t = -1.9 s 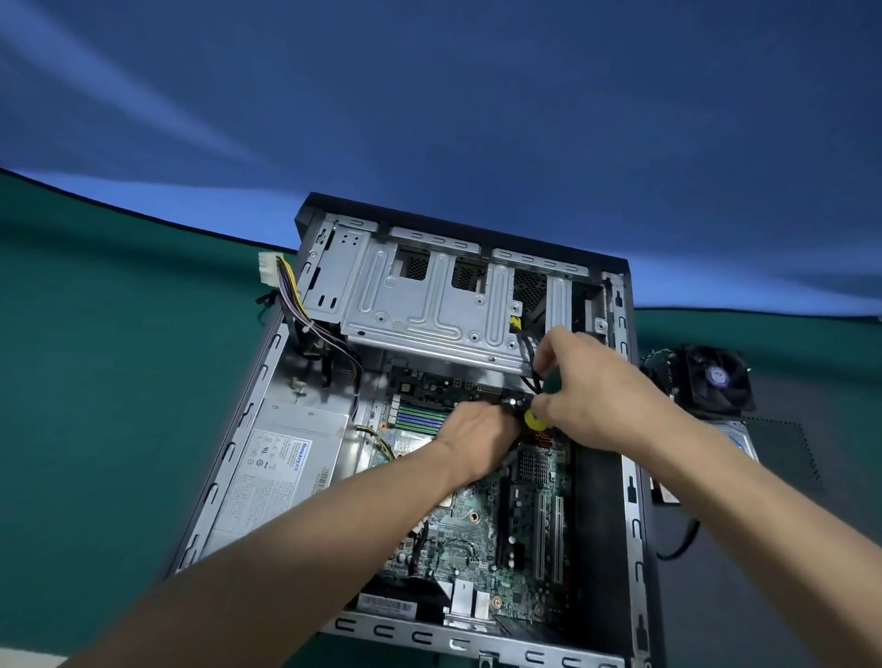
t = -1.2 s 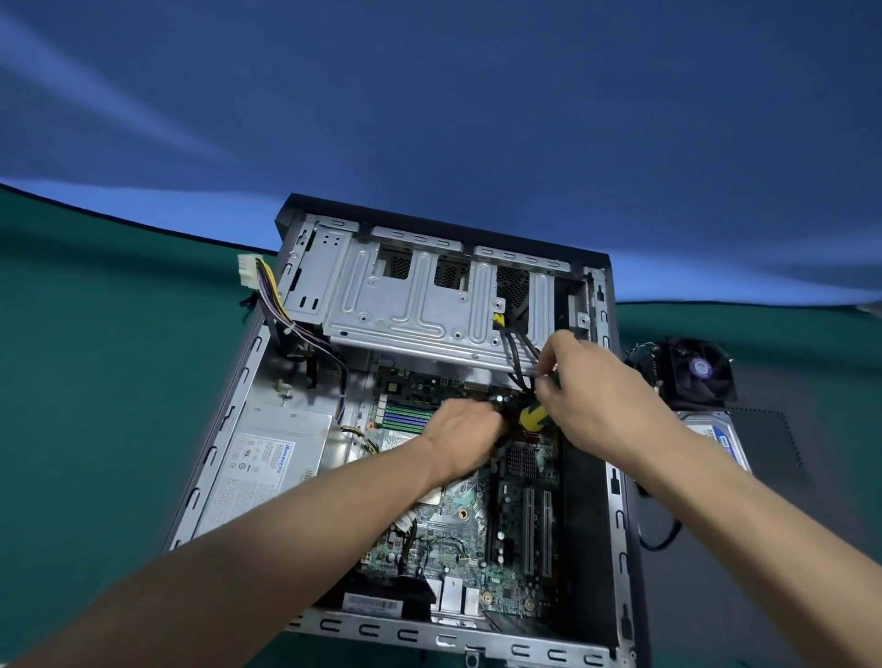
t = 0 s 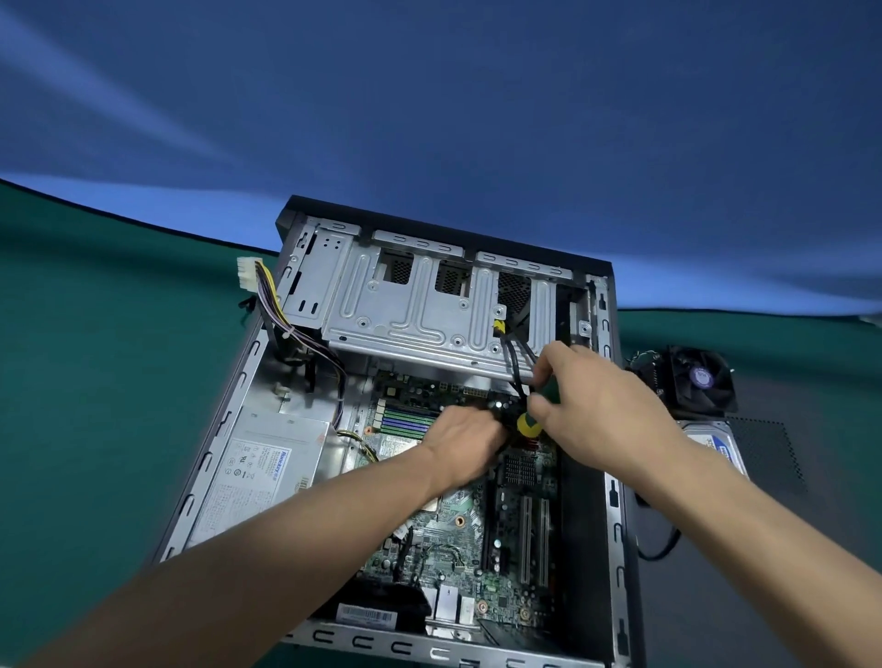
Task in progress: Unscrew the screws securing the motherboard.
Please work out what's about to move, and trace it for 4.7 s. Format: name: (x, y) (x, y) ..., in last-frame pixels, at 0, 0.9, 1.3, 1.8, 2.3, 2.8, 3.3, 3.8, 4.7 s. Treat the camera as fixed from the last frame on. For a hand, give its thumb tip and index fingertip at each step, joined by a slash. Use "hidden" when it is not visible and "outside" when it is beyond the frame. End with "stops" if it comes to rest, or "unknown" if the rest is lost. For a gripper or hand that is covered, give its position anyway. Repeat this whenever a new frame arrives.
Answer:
green and yellow screwdriver: (531, 423) (577, 432) (563, 440) (554, 449) (555, 445) (541, 445) (539, 434) (534, 426) (532, 427)
left hand: (471, 433)/(480, 449) (479, 436)/(486, 448) (495, 450)/(501, 434) (493, 448)/(508, 431) (494, 449)/(508, 428) (486, 442)/(487, 445) (484, 445)/(484, 451) (482, 441)/(480, 450) (479, 439)/(481, 449)
right hand: (527, 388)/(533, 372) (574, 418)/(591, 401) (574, 434)/(590, 419) (563, 437)/(581, 428) (565, 432)/(584, 425) (531, 416)/(555, 398) (536, 403)/(549, 391) (532, 392)/(541, 382) (531, 375)/(540, 377)

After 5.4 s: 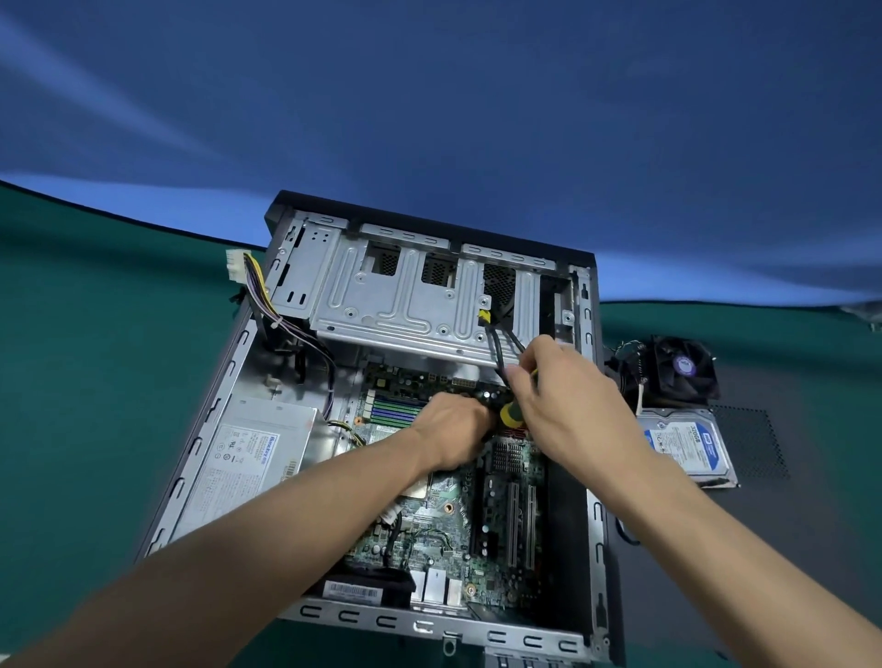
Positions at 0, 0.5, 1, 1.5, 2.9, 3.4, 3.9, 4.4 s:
green and yellow screwdriver: (513, 413) (539, 415) (552, 415) (574, 446) (630, 440) (587, 447) (640, 411) (595, 414)
left hand: (471, 426)/(469, 439) (482, 425)/(477, 432) (494, 438)/(490, 436) (493, 431)/(500, 438) (620, 405)/(616, 414) (592, 399)/(598, 411) (616, 377)/(607, 350) (506, 419)/(498, 389)
right hand: (506, 360)/(519, 362) (545, 383)/(549, 372) (574, 406)/(575, 389) (575, 457)/(614, 455) (607, 452)/(616, 470) (571, 451)/(595, 473) (632, 424)/(623, 422) (614, 380)/(639, 386)

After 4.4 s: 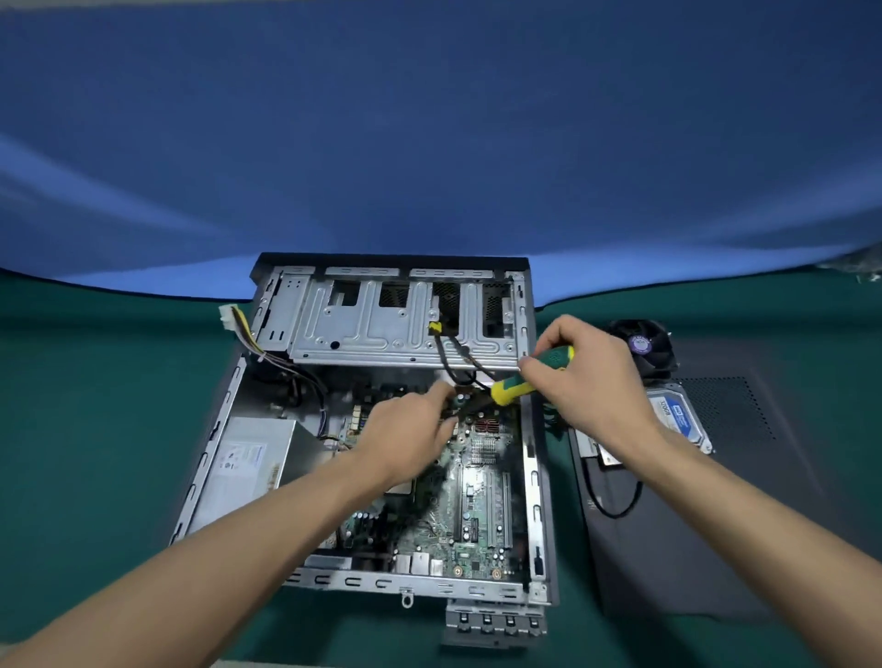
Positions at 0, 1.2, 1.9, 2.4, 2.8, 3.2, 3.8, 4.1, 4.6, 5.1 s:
green and yellow screwdriver: (507, 391) (488, 404) (483, 404) (480, 401) (477, 386) (474, 391) (488, 405) stops
left hand: (456, 410)/(451, 387) (459, 447)/(470, 426) (456, 446)/(467, 423) (455, 447)/(468, 426) (451, 447)/(463, 432) (452, 448)/(465, 430) (463, 433)/(466, 424) (472, 447)/(474, 437) (479, 441)/(483, 439) (492, 443)/(494, 437)
right hand: (520, 361)/(538, 362) (489, 373)/(499, 374) (465, 358)/(504, 360) (468, 384)/(476, 365) (457, 378)/(475, 362) (456, 368)/(475, 357) (480, 369)/(479, 356) (475, 373)/(482, 363) (480, 372)/(487, 356) (479, 373)/(488, 349)

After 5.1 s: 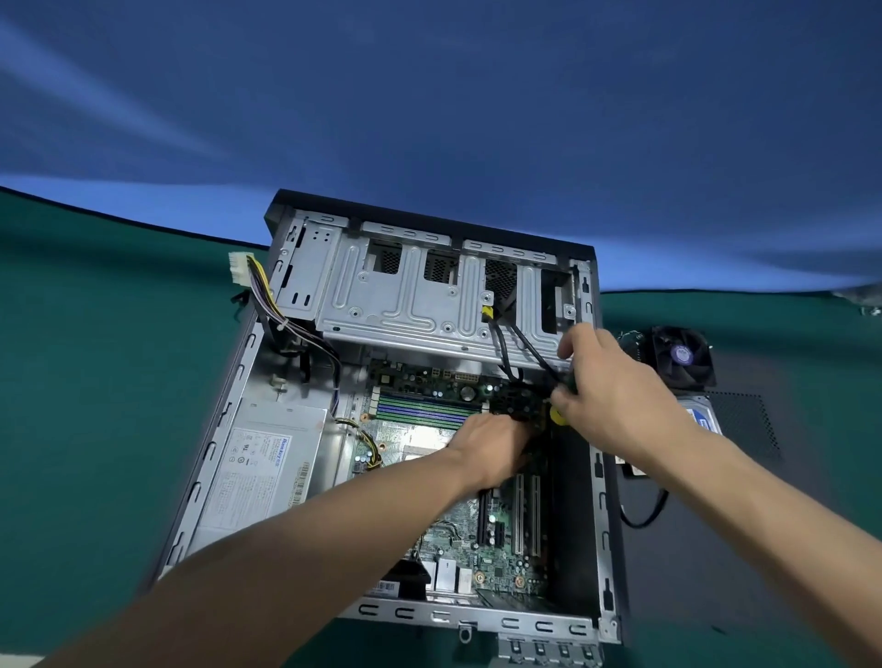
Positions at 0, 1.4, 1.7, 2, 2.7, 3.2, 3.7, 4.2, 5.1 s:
green and yellow screwdriver: (558, 412) (558, 407) (556, 405) (556, 404) (576, 383) (570, 394) (574, 389) (589, 430) (681, 445)
left hand: (524, 444)/(523, 436) (514, 430)/(518, 435) (519, 424)/(519, 428) (515, 424)/(522, 433) (526, 434)/(525, 433) (535, 420)/(543, 417) (537, 434)/(535, 435) (517, 428)/(507, 446) (642, 440)/(644, 466)
right hand: (550, 378)/(562, 351) (553, 369)/(561, 360) (557, 369)/(555, 346) (554, 384)/(563, 363) (567, 374)/(583, 348) (562, 387)/(575, 362) (565, 382)/(576, 356) (596, 453)/(620, 460) (649, 456)/(662, 461)

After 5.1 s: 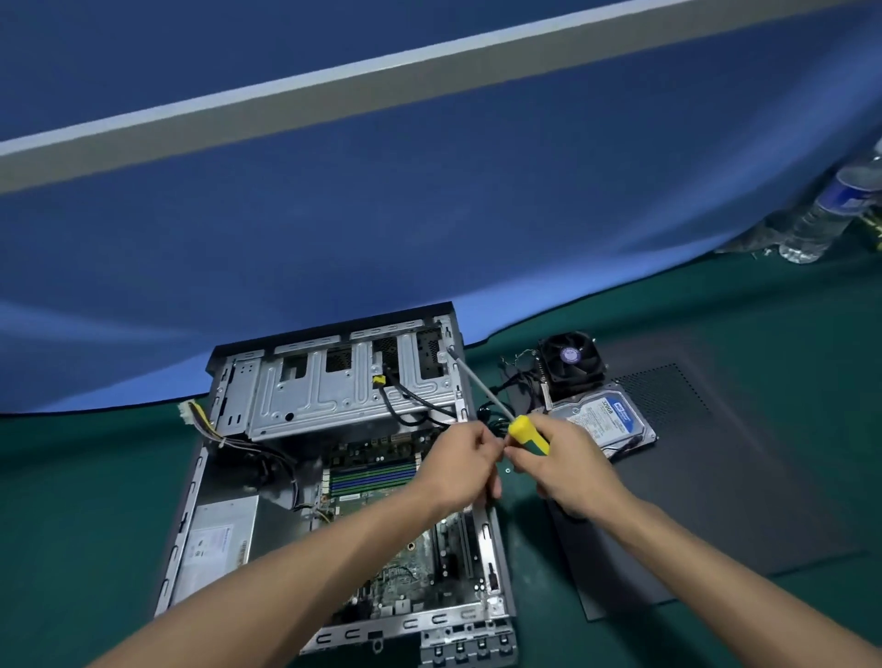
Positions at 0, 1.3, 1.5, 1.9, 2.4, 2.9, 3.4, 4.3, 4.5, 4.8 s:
green and yellow screwdriver: (524, 431) (515, 466) (527, 446) (471, 426) (408, 507) (418, 562) stops
left hand: (496, 438)/(497, 457) (494, 424)/(490, 442) (499, 422)/(501, 411) (450, 412)/(451, 409) (419, 542)/(428, 523) (413, 563)/(427, 573) (417, 567)/(432, 575) (413, 569)/(429, 579) stops
right hand: (505, 448)/(509, 449) (507, 472)/(513, 476) (519, 459)/(512, 460) (486, 438)/(481, 424) (401, 474)/(426, 466) (410, 524)/(432, 514) (411, 522)/(432, 518) (418, 529)/(438, 523) stops

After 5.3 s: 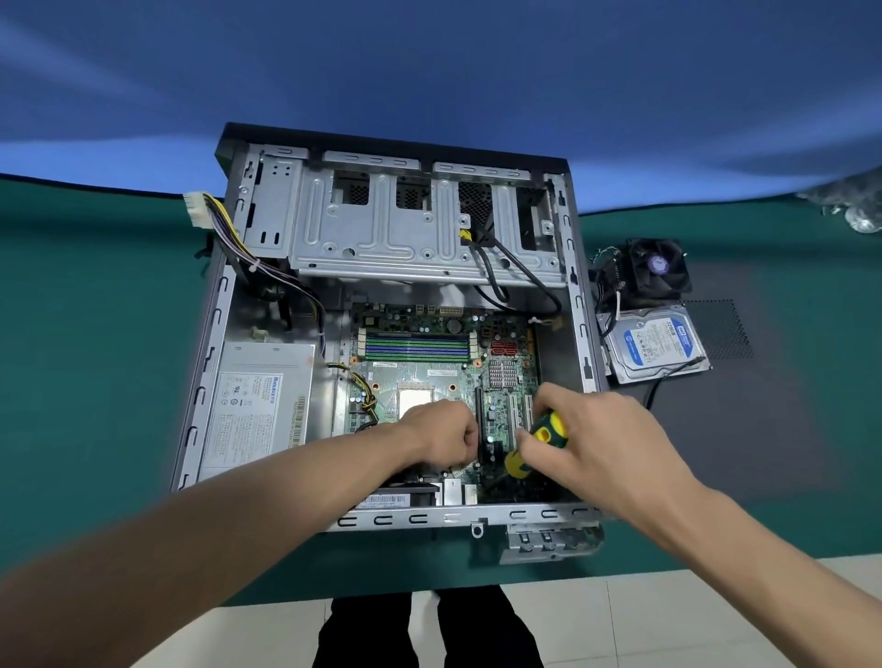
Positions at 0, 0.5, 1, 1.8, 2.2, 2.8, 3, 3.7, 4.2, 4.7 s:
left hand: (458, 450)/(472, 462) (458, 447)/(474, 458) (459, 449)/(471, 457) (458, 447)/(464, 455) (459, 450)/(466, 454) (454, 448)/(466, 455) (455, 450)/(465, 454) (453, 450)/(472, 461) (459, 454)/(473, 459) (483, 473)/(496, 470)
right hand: (511, 428)/(537, 419) (492, 438)/(505, 414) (498, 433)/(509, 416) (485, 420)/(481, 403) (495, 410)/(508, 385) (508, 408)/(501, 376) (501, 398)/(499, 378) (510, 401)/(522, 391) (506, 398)/(520, 408) (513, 412)/(526, 403)

